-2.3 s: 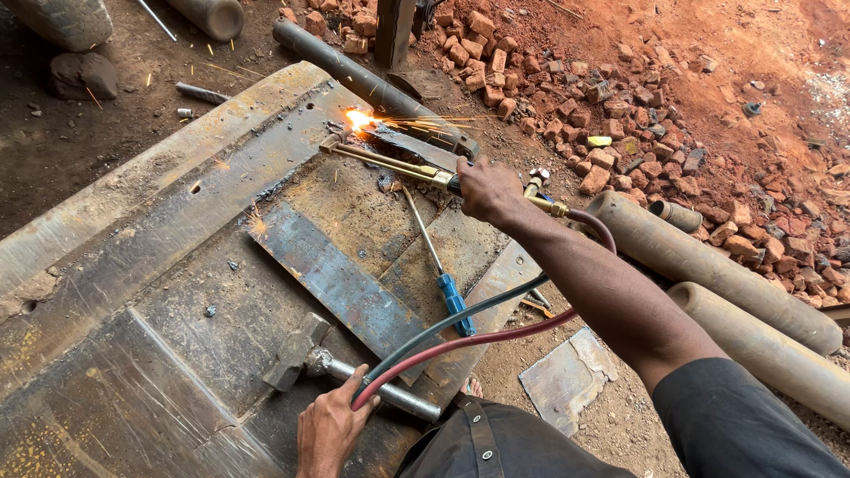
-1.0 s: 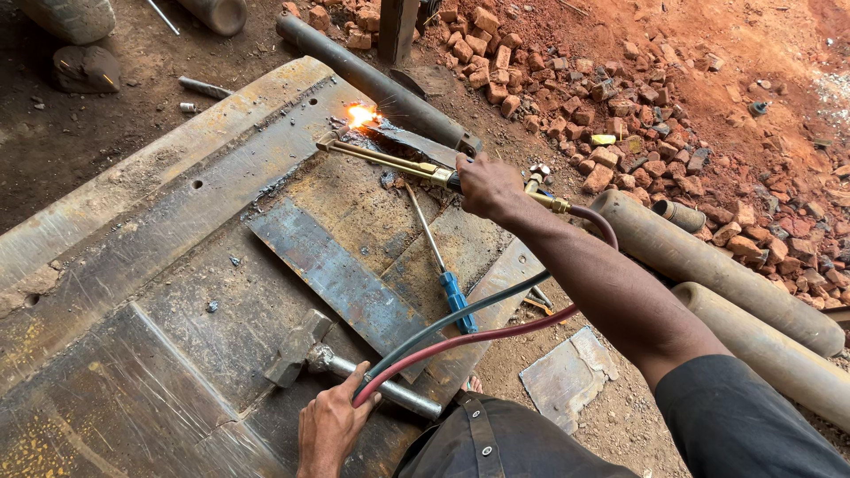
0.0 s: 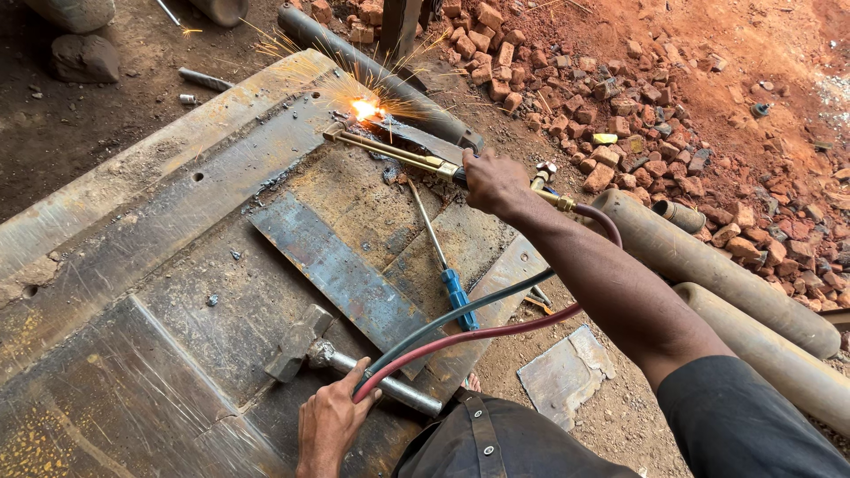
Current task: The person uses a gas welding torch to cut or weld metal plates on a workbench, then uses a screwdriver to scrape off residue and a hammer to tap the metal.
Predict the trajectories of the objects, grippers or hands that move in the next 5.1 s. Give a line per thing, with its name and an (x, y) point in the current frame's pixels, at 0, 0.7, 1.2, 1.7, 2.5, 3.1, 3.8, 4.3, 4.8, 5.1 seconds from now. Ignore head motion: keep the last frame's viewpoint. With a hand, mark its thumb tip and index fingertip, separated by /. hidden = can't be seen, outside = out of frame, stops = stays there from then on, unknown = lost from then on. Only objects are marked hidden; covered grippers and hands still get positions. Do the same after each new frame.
left hand: (377, 398)/(363, 365) (378, 399)/(364, 366) (379, 398)/(365, 365) (380, 397)/(365, 365) (379, 396)/(364, 363) (380, 399)/(366, 367) (380, 397)/(366, 365) (379, 400)/(365, 366) (378, 401)/(364, 368) (360, 402)/(344, 367)

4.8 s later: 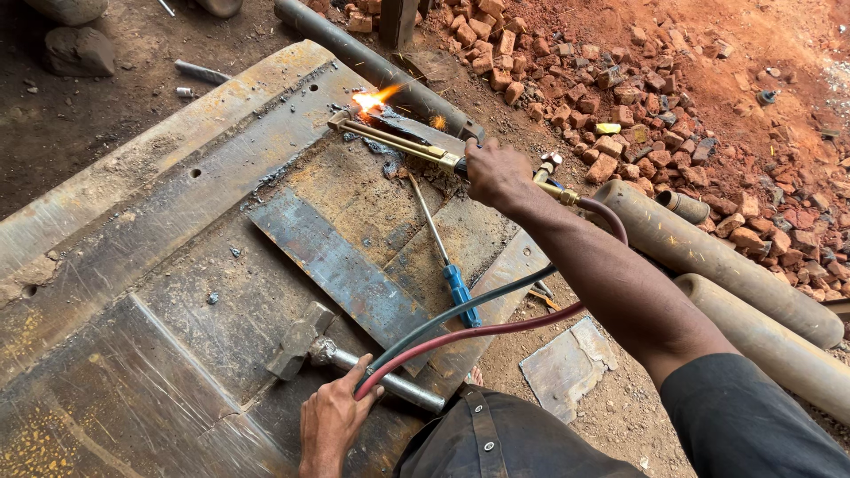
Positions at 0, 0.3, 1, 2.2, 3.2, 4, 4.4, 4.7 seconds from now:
brass gas cutting torch: (450, 159) (448, 159) (258, 172) (223, 222) stops
red and green gas hoses: (452, 324) (446, 322) (254, 378) (126, 456) stops
blue-handled screwdriver: (448, 262) (448, 262) (448, 262) (470, 268) (467, 125) (472, 98) (448, 53) (436, 29)
narrow jagged metal strip: (426, 133) (426, 133) (426, 133) (426, 133) (439, 139) (438, 110) stops
left hand: (380, 395)/(365, 361) (362, 395)/(346, 361) (300, 379)/(236, 370) (466, 313)/(419, 309) (383, 170)/(390, 191) (431, 121)/(416, 135) (451, 15)/(426, 54) outside/(435, 8)
right hand: (480, 182)/(474, 150) (477, 178)/(474, 155) (239, 208)/(223, 178) (559, 305)/(551, 290) (598, 282)/(597, 272) (582, 305)/(582, 296) (594, 308)/(594, 302) (610, 327)/(613, 322)

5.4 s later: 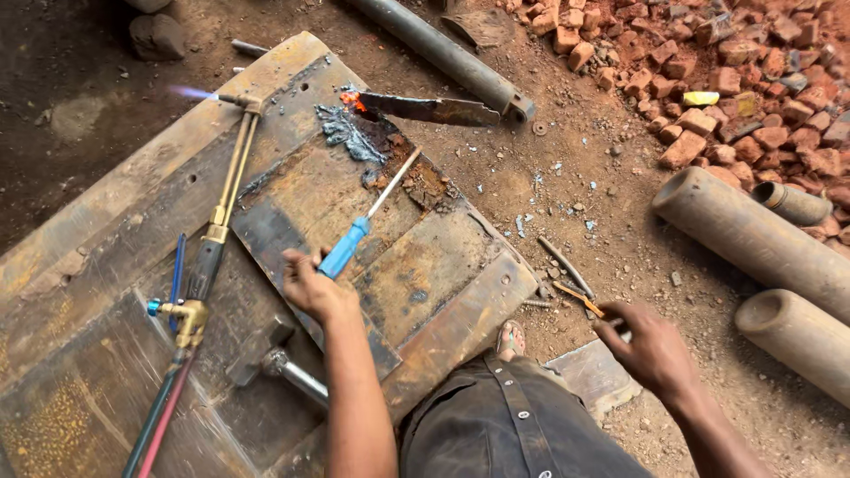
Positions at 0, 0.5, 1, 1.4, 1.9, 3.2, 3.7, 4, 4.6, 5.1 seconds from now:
blue-handled screwdriver: (368, 216) (415, 270) (440, 308) (451, 262) (461, 279) (401, 203) (394, 222) (394, 260) (404, 217) (435, 295)
left hand: (286, 249)/(305, 259) (423, 288)/(415, 291) (415, 327)/(389, 310) (409, 268)/(382, 253) (398, 298)/(375, 265) (349, 220)/(329, 200) (352, 234)/(331, 214) (361, 282)/(335, 256) (358, 216)/(336, 197) (381, 283)/(357, 253)
right hand: (599, 329)/(603, 312) (595, 346)/(597, 327) (604, 344)/(605, 324) (607, 335)/(606, 319) (619, 320)/(614, 308) (639, 340)/(638, 326) (632, 329)/(632, 316) (638, 324)/(636, 313) (637, 337)/(637, 325) (619, 336)/(615, 318)

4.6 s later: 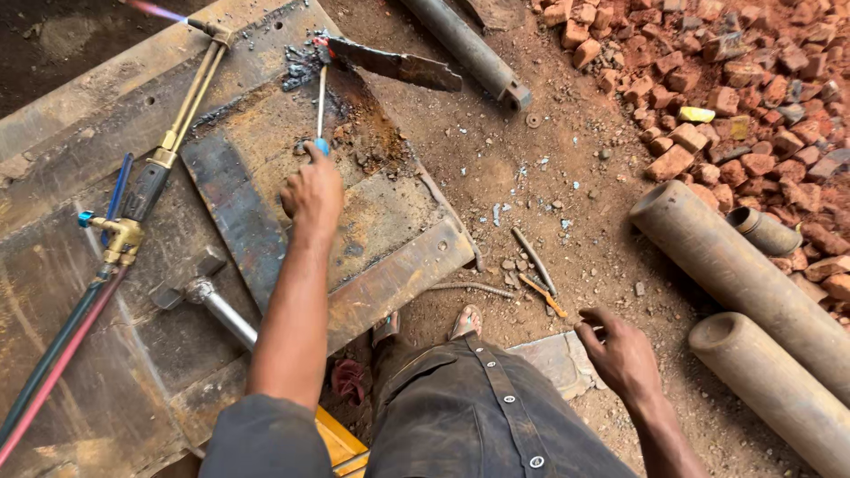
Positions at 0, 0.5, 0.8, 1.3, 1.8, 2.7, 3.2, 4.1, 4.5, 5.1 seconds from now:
brass gas cutting torch: (163, 158) (163, 158) (163, 158) (163, 158) (163, 158) (213, 232) (286, 272) (242, 213) (268, 200) (262, 178)
red and green gas hoses: (53, 362) (53, 362) (53, 362) (53, 362) (53, 362) hidden hidden hidden hidden (13, 415)
blue-handled screwdriver: (320, 138) (336, 217) (275, 210) (44, 380) outside outside stops
left hand: (322, 166)/(303, 143) (335, 234)/(316, 202) (308, 206)/(285, 184) (167, 365)/(143, 363) (177, 308)/(141, 299) (221, 272)/(213, 215) (277, 298)/(290, 255) (251, 248)/(242, 211) (269, 231)/(263, 191) (263, 212)/(257, 172)
right hand: (579, 327)/(584, 316) (561, 322)/(563, 306) (563, 339)/(568, 326) (487, 377)/(497, 359) (445, 388)/(463, 369) (452, 393)/(467, 380) (457, 426)/(471, 413) (458, 413)/(472, 402) (470, 409)/(483, 395) (504, 402)/(515, 391)

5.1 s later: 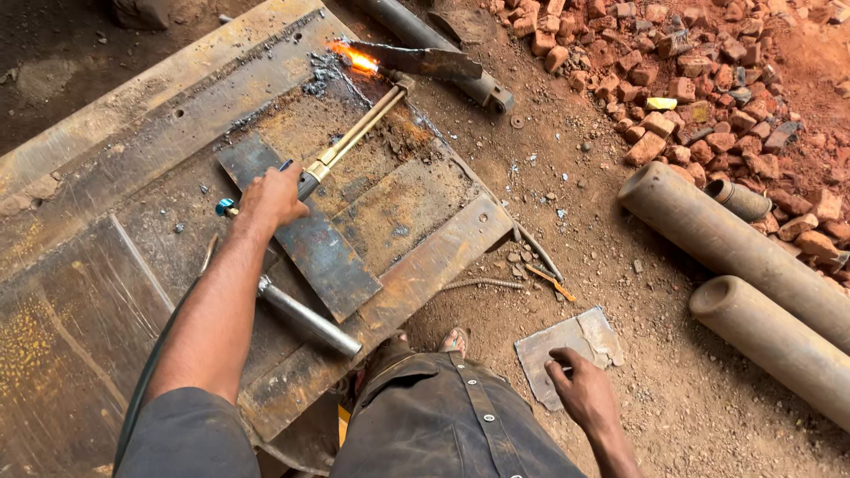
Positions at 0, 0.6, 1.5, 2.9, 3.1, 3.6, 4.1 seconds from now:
red and green gas hoses: (146, 378) hidden hidden (174, 273) (173, 273) stops
right hand: (549, 361)/(554, 354) (529, 356)/(538, 348) (521, 356)/(531, 349) stops

